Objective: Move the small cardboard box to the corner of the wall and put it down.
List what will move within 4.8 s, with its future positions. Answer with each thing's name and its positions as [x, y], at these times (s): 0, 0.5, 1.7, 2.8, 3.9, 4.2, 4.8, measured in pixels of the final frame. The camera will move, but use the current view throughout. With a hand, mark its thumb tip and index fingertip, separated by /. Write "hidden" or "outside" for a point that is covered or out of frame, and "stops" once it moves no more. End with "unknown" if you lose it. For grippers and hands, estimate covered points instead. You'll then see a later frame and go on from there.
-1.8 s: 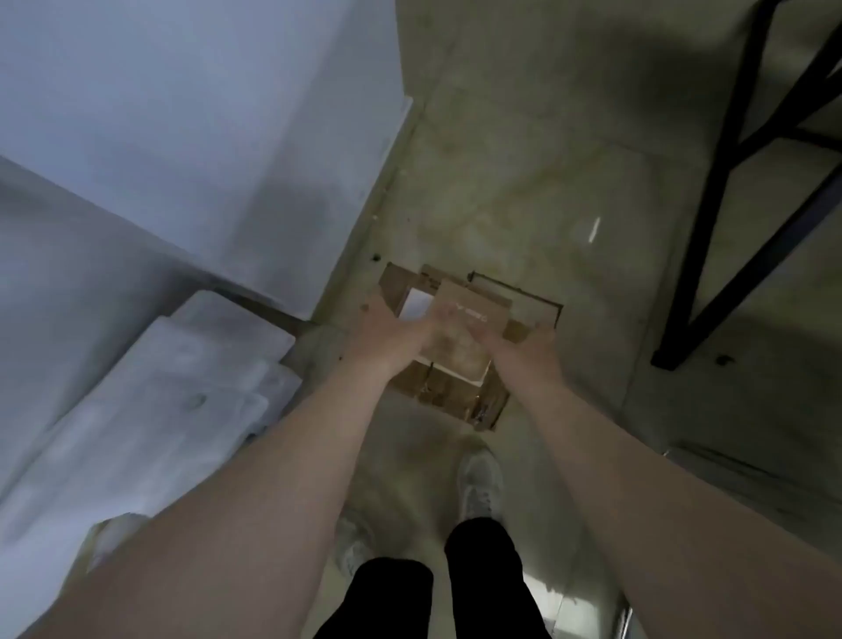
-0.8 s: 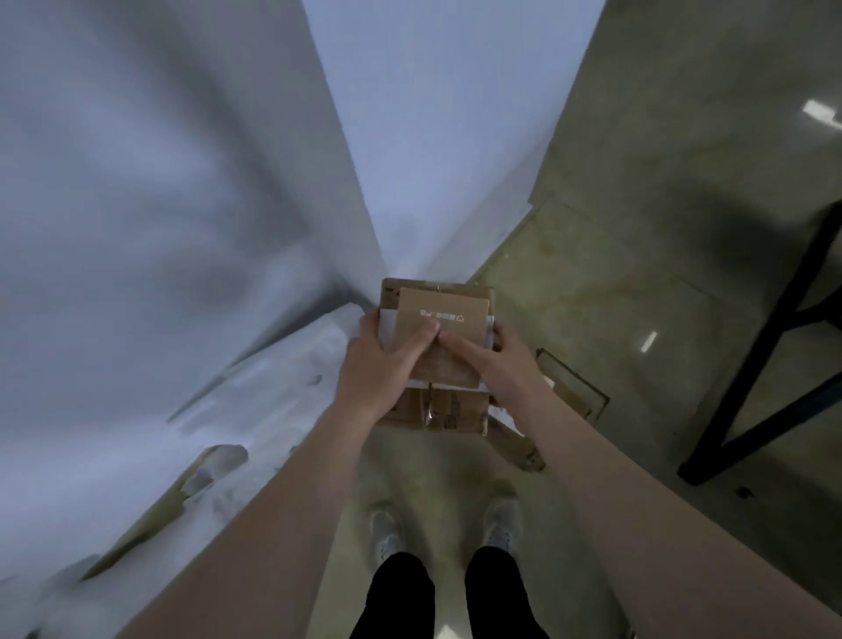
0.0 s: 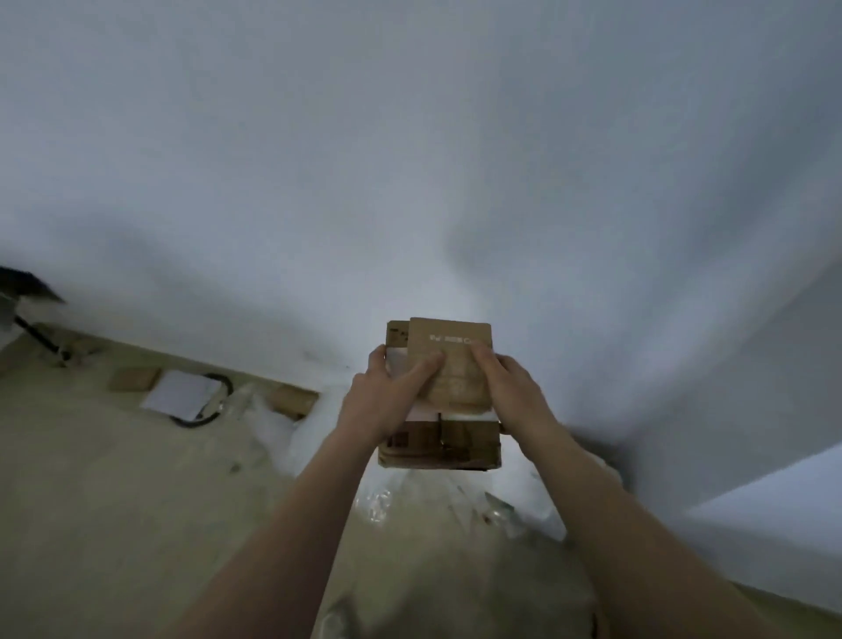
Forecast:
small cardboard box stack: [442, 390] outside outside outside outside outside outside
left hand: [440, 347]/[389, 342] outside outside outside outside outside outside
right hand: [476, 334]/[472, 355] [26, 306]/[68, 350] outside outside outside outside outside

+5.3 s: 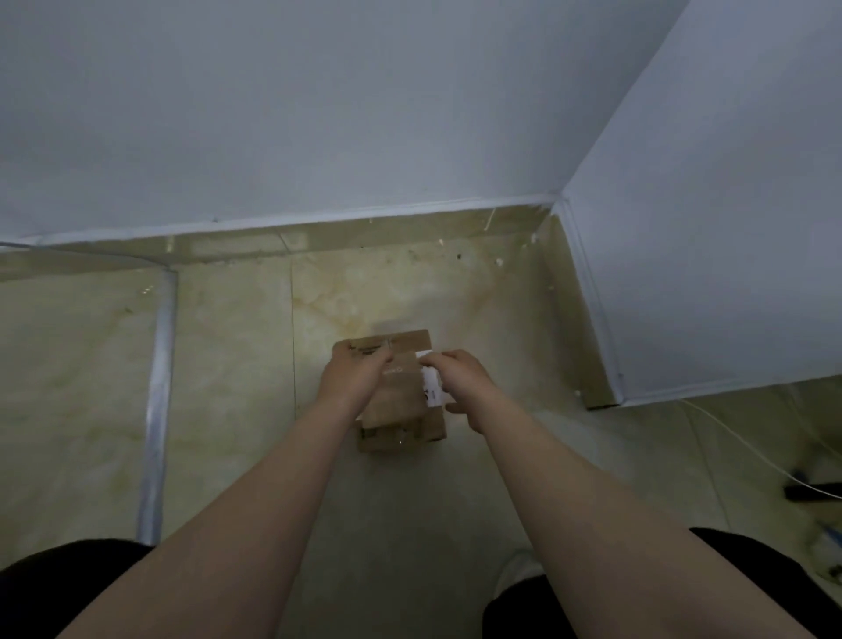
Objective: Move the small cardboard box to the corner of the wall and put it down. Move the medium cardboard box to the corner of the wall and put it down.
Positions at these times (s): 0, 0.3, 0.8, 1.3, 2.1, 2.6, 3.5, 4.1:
small cardboard box stack: [397, 390] [420, 407] [420, 407] hidden hidden hidden hidden hidden
left hand: [387, 349]/[352, 340] [476, 225]/[443, 221] unknown
right hand: [423, 356]/[434, 358] [477, 238]/[493, 247] unknown

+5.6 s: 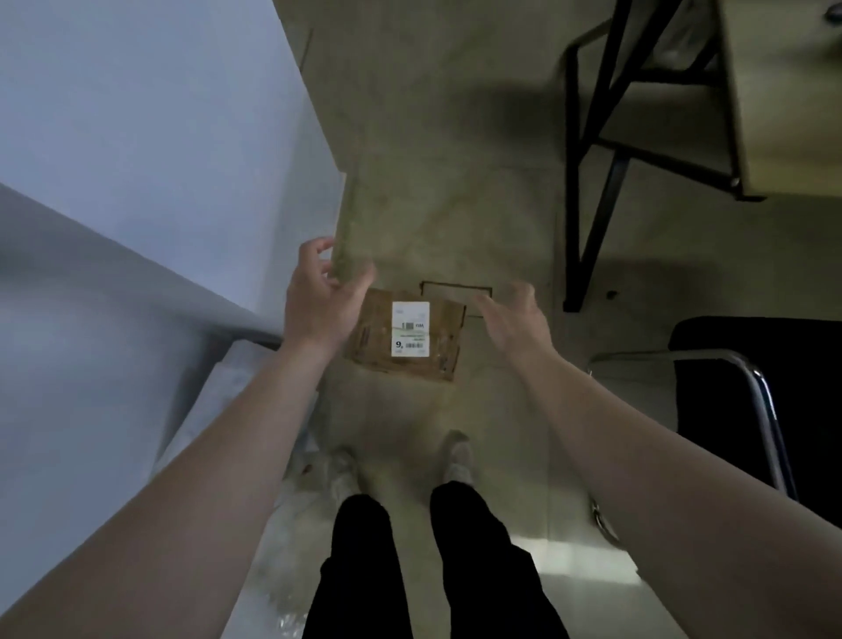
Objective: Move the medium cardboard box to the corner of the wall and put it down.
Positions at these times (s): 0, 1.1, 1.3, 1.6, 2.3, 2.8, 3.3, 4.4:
medium cardboard box with white label: [407, 333] [409, 333] [400, 324] [373, 293] [61, 402] hidden hidden hidden
left hand: [370, 259]/[336, 239] [387, 314]/[358, 317] [370, 302]/[341, 302] [329, 278]/[297, 280] outside unknown
right hand: [478, 290]/[514, 283] [432, 321]/[455, 337] [441, 313]/[464, 323] [419, 257]/[449, 272] [54, 217]/[188, 219] unknown

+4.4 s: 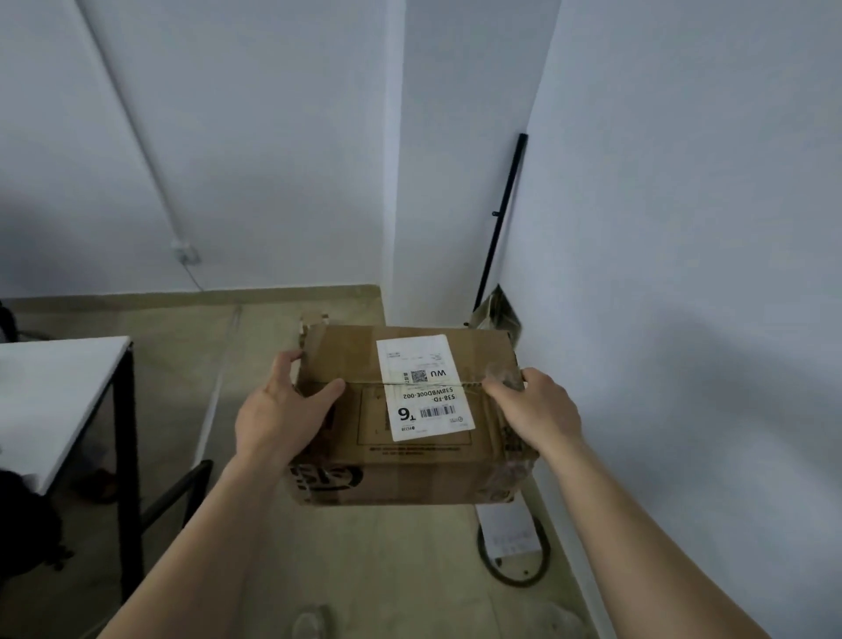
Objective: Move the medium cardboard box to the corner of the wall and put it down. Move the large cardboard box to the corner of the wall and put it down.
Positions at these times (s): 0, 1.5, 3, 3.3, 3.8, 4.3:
medium cardboard box with white label: [412, 406] [321, 214] [359, 345] [358, 333] stops
left hand: [339, 374]/[300, 348] [292, 210]/[273, 206] [341, 340]/[336, 341] [347, 325]/[338, 329] [363, 246]/[358, 248] [389, 182]/[393, 184]
right hand: [484, 376]/[500, 389] [354, 214]/[359, 222] [375, 335]/[383, 347] [376, 327]/[379, 335] [376, 258]/[382, 265] [401, 196]/[410, 207]

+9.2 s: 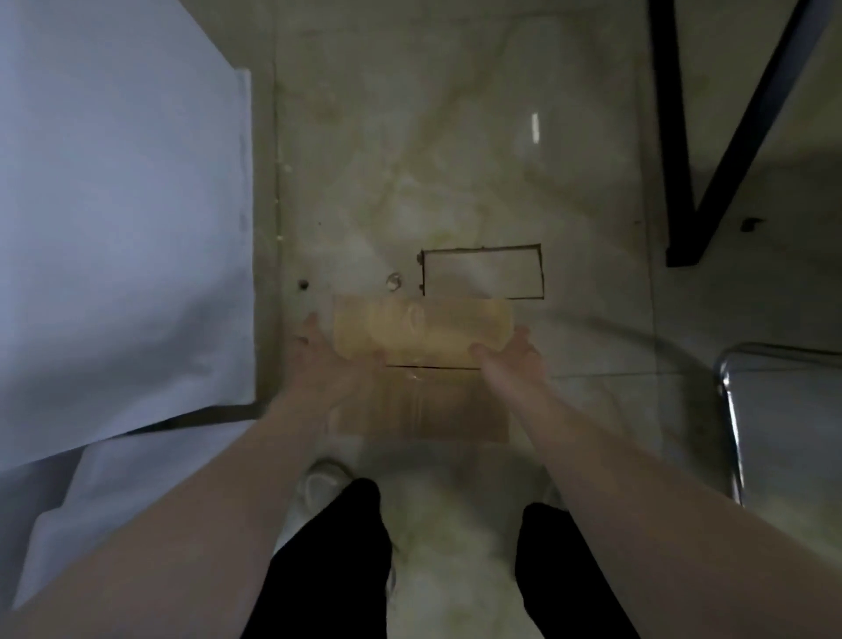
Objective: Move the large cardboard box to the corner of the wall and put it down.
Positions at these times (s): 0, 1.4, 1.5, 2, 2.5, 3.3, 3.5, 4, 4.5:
large plain taped cardboard box: [421, 366] [368, 448] [307, 495] hidden hidden hidden hidden hidden hidden
left hand: [389, 351]/[309, 312] outside unknown
right hand: [473, 342]/[514, 327] [338, 409]/[513, 254] unknown

